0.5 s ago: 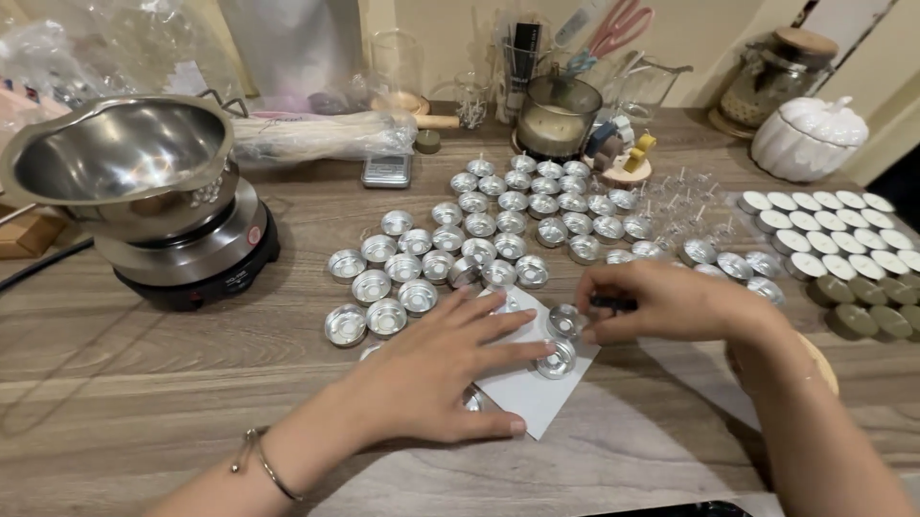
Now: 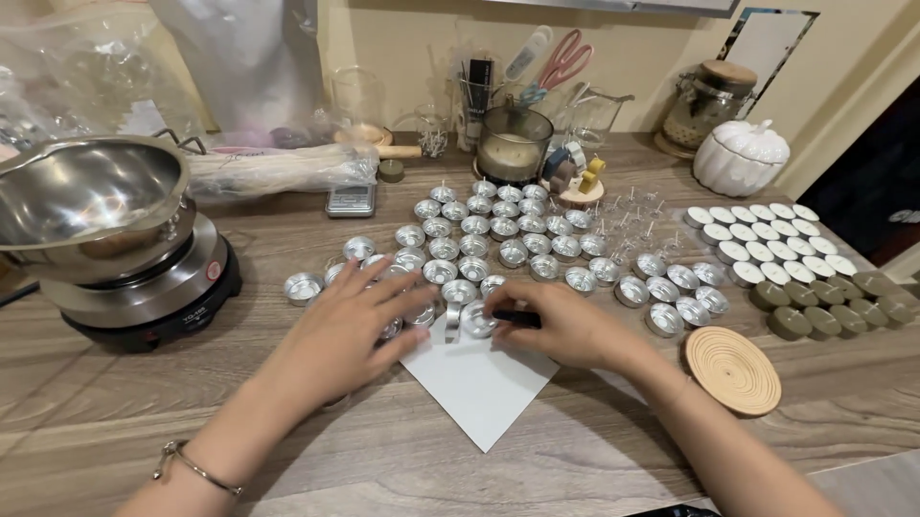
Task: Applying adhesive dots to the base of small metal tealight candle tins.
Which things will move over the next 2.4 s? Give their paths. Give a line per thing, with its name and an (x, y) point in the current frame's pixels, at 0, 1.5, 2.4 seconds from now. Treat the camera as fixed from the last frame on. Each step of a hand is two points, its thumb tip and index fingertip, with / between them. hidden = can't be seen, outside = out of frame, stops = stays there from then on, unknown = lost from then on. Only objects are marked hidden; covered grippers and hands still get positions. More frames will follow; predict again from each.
black pen-like tool: (515, 317) (532, 253) (668, 204)
metal tealight tin: (479, 319) (463, 286) (463, 286)
metal tealight tin: (453, 322) (399, 337) (399, 337)
metal tealight tin: hidden (435, 210) (464, 185)
left hand: (430, 339)/(434, 290) (430, 239)/(444, 198) (461, 212)/(460, 185)
right hand: (500, 341)/(496, 315) (526, 264)/(515, 243) (639, 227)/(638, 229)

